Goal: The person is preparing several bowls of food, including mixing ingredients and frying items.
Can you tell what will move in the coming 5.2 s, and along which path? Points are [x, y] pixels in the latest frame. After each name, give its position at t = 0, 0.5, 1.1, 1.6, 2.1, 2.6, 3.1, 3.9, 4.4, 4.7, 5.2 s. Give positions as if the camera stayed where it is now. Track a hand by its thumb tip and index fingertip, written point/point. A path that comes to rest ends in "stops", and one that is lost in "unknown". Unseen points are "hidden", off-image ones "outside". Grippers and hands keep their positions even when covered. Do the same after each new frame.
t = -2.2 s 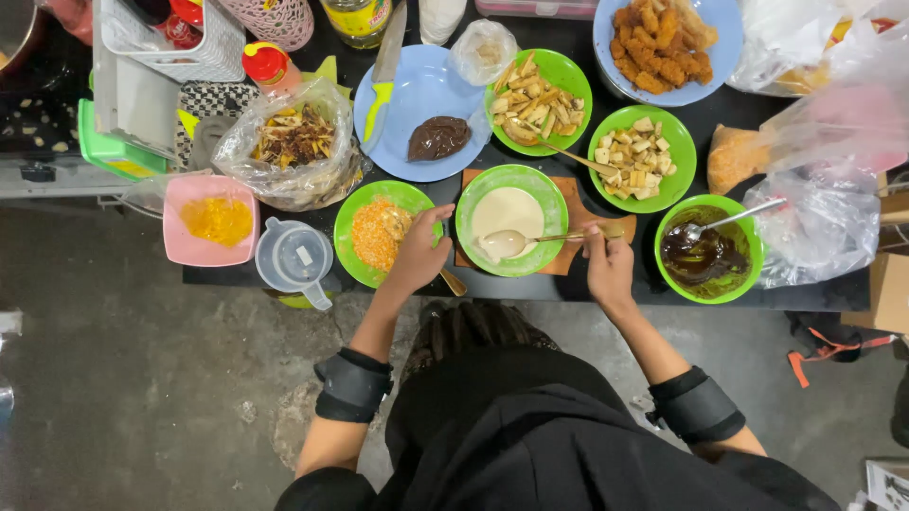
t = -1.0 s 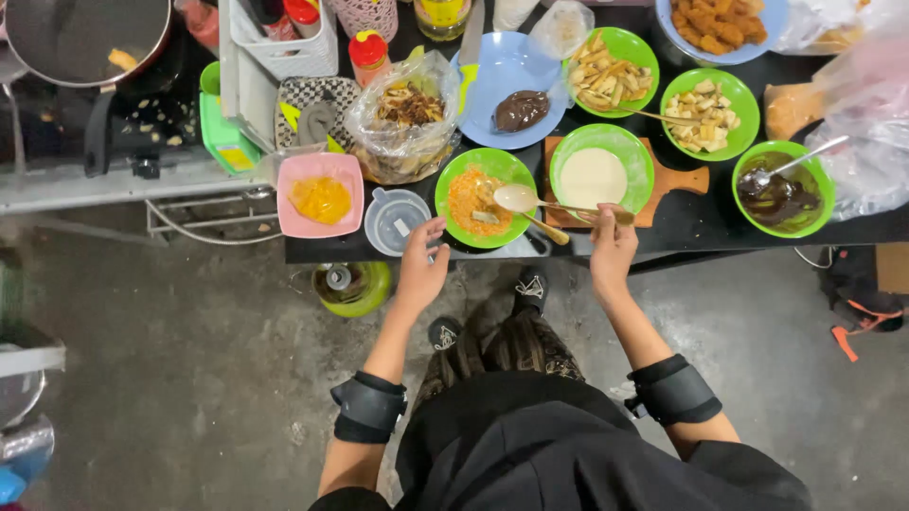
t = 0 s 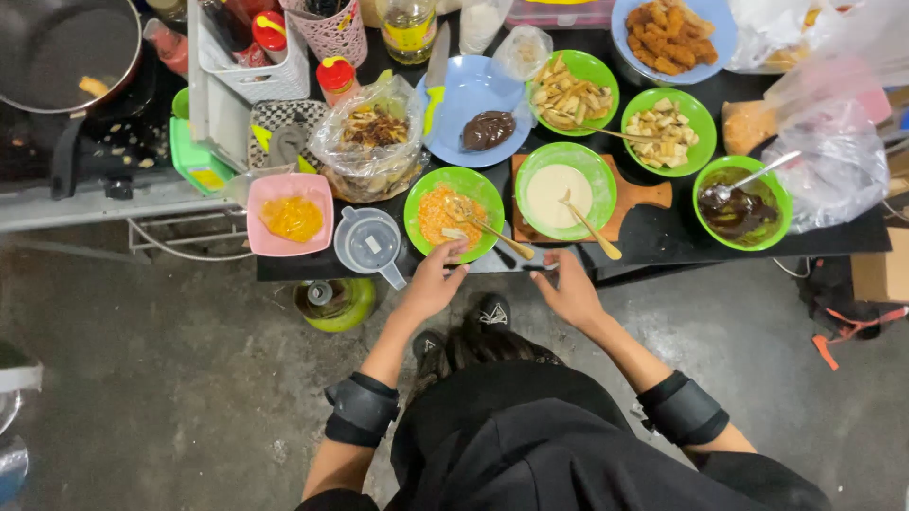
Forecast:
gold crumb-coated spoon: [491, 231] [481, 226] [488, 199] [488, 220] [481, 230] [480, 235] [495, 223] [487, 225] [486, 247] [490, 223] [502, 202]
left hand: [467, 268]/[463, 240] [448, 287]/[440, 269] [435, 253]/[426, 242] [428, 249]/[416, 231] [428, 251]/[417, 235] [423, 249]/[418, 233] [423, 249]/[419, 234] [442, 253]/[409, 223] [444, 259]/[410, 223] [443, 259]/[409, 224] [447, 259]/[415, 228]
right hand: [536, 272]/[546, 258] [487, 244]/[496, 225] [513, 214]/[509, 203] [505, 228]/[492, 217] [508, 246]/[489, 227] [500, 249]/[487, 237] [518, 241]/[503, 223] [519, 243]/[500, 223] [501, 255]/[490, 244] [510, 238]/[499, 225] [533, 227]/[512, 203]

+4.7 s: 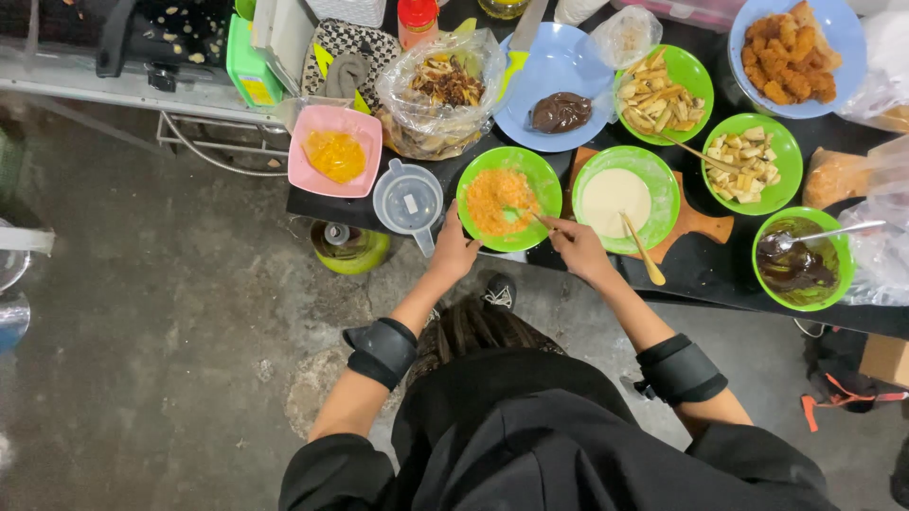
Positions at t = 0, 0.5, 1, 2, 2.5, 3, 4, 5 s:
green bowl of orange breadcrumbs: [508, 199] [511, 201] [503, 199] [425, 244] [222, 327] [83, 304] outside outside
gold crumb-coated spoon: [537, 216] [558, 199] [554, 209] [448, 269] [203, 383] [65, 293] outside outside
coated banana piece: hidden hidden hidden hidden hidden hidden [12, 140] outside
left hand: [478, 242]/[451, 198] [482, 243]/[455, 203] [476, 229]/[469, 209] [387, 283]/[375, 250] [192, 376]/[184, 343] [57, 357]/[46, 324] outside outside
right hand: [553, 236]/[544, 220] [583, 231]/[567, 202] [577, 229]/[580, 218] [478, 266]/[476, 254] [245, 381]/[229, 392] [92, 289]/[89, 284] outside outside

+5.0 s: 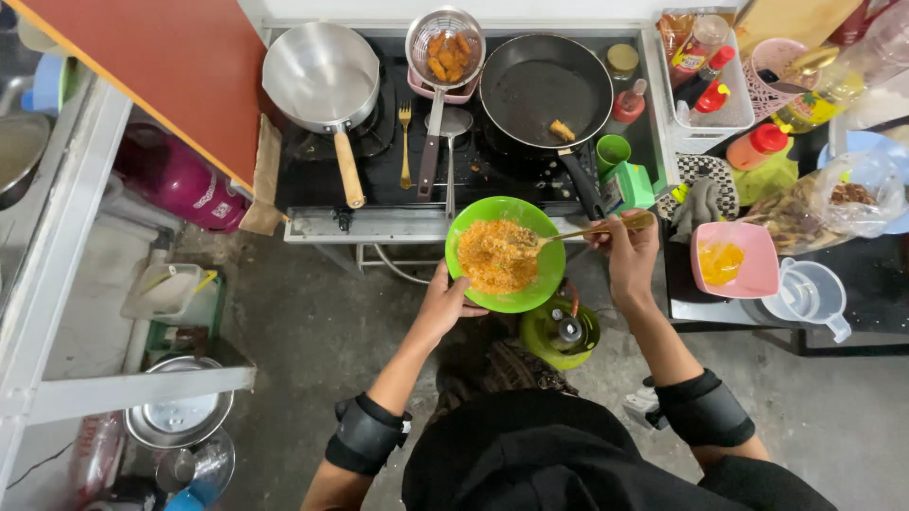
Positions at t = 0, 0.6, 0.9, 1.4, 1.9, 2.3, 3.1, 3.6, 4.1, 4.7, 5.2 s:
green bowl of orange breadcrumbs: [504, 254] [508, 213] [510, 187] [512, 190] [510, 193] [506, 201] [556, 281] [683, 346] [828, 441] [884, 412] [906, 317]
gold crumb-coated spoon: [575, 233] [624, 168] [638, 127] [626, 108] [611, 110] [616, 136] [611, 289] [751, 367] [893, 482] outside outside
coated banana piece: [511, 246] [556, 163] [573, 112] [564, 123] stops
left hand: [465, 278]/[461, 254] [472, 225]/[470, 210] [480, 194]/[473, 175] [484, 193]/[478, 176] [481, 199]/[477, 185] [475, 213]/[470, 194] [522, 295]/[524, 270] [675, 367]/[670, 338] [853, 469]/[837, 438] [900, 412]/[872, 388] outside/[891, 298]
right hand: [615, 216]/[622, 215] [674, 150]/[686, 148] [681, 106]/[689, 108] [658, 82]/[669, 81] [643, 83]/[652, 85] [665, 113]/[673, 114] [636, 304]/[640, 276] [795, 411]/[784, 372] outside outside outside

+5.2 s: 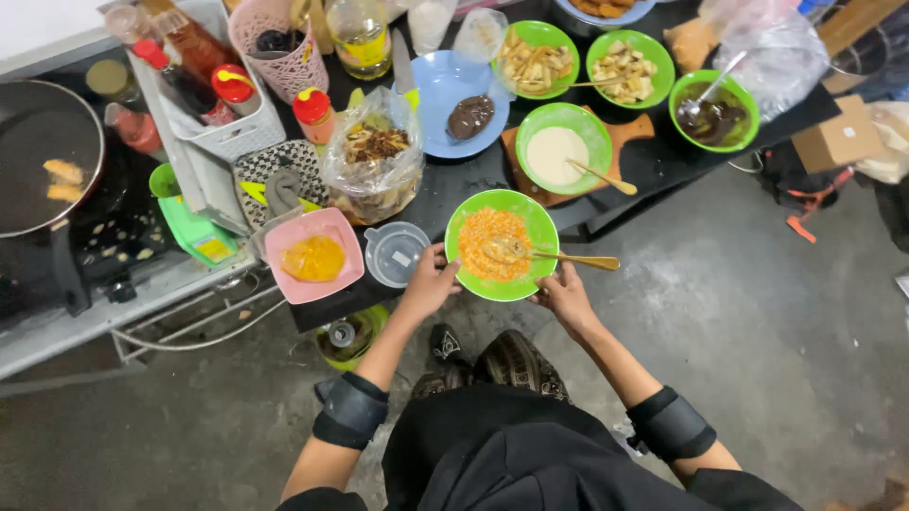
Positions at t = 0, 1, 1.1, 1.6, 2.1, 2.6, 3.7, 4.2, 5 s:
green bowl of orange breadcrumbs: [501, 246] [485, 212] stops
gold crumb-coated spoon: [551, 255] [524, 207] stops
gold serving spoon: [585, 85] [585, 85] [585, 85] [585, 85] [585, 85] [585, 85] [599, 69] [618, 38] [606, 47]
left hand: [458, 262]/[449, 247] [471, 222]/[456, 208] [469, 224]/[454, 210] [483, 225]/[478, 210] [529, 237]/[516, 200] [574, 187]/[562, 160] [563, 85]/[551, 76] stops
right hand: [541, 280]/[549, 252] [524, 224]/[520, 208] [523, 224]/[519, 215] [553, 239]/[545, 226] [572, 260]/[571, 225] [622, 189]/[612, 166] [609, 83]/[604, 80] [624, 47]/[617, 45] [610, 62]/[603, 60]

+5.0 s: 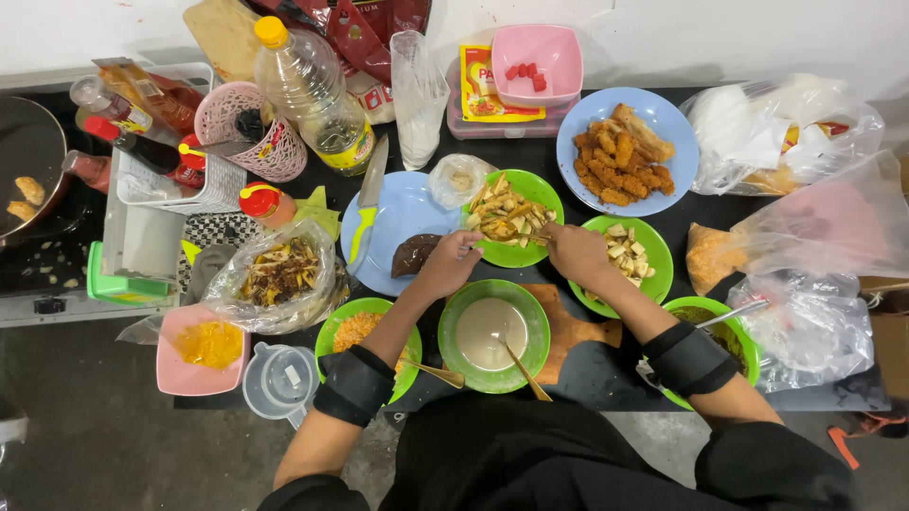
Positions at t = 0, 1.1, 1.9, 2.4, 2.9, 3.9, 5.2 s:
gold batter spoon: [523, 369] [523, 369] [523, 369] [523, 369] [530, 357] [536, 336] [531, 344]
gold serving spoon: [530, 237] [547, 277] [537, 267] [523, 280] [508, 288] stops
pale banana slice: hidden [478, 330] [415, 478] stops
left hand: [480, 250]/[478, 236] [459, 318]/[452, 293] [442, 382]/[427, 347] [438, 404]/[424, 363] [442, 425]/[434, 388] [424, 410]/[419, 379] [415, 409]/[411, 381]
right hand: [550, 242]/[545, 234] [571, 296]/[566, 287] [549, 294]/[546, 279] [539, 329]/[540, 311] [524, 399]/[541, 386] [555, 373]/[551, 361] [556, 382]/[552, 371]

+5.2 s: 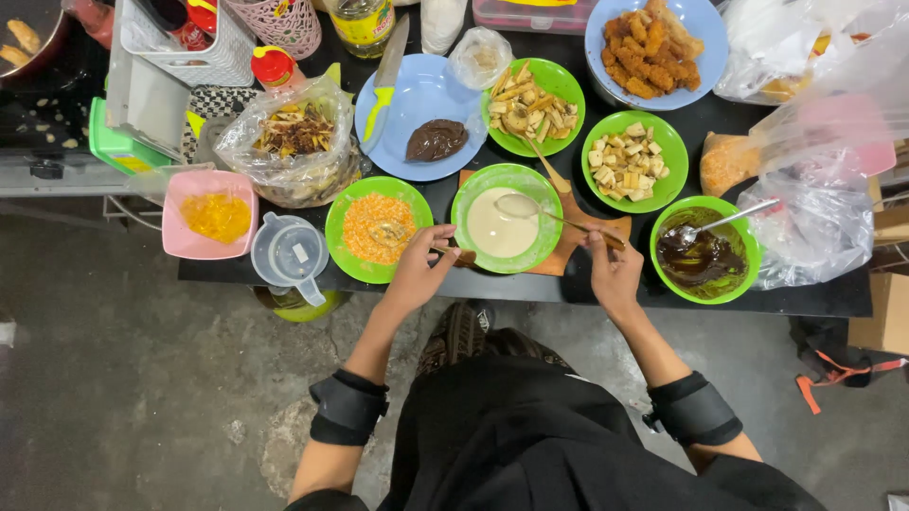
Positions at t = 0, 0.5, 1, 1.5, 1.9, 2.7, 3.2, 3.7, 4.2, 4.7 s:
gold batter spoon: [560, 219] [542, 241] [551, 253] [548, 242] [533, 233] [544, 239] [518, 211] [432, 210] [440, 214] [529, 246]
pale banana slice: [493, 238] [492, 243] [491, 246] [490, 249] [482, 243] [482, 236] [444, 213] [340, 220] hidden hidden
left hand: [456, 251]/[452, 228] [458, 251]/[455, 229] [458, 251]/[453, 229] [456, 252]/[452, 228] [451, 254]/[447, 232] [439, 253]/[434, 230] [377, 241]/[377, 224] [321, 256]/[322, 239] [330, 253]/[324, 230] [400, 259]/[395, 226]
right hand: [592, 234]/[588, 227] [566, 252]/[562, 243] [580, 260]/[576, 252] [579, 237]/[575, 232] [566, 229]/[562, 225] [581, 234]/[573, 232] [560, 205]/[551, 204] [465, 204]/[463, 201] [484, 212]/[480, 209] [567, 255]/[564, 250]

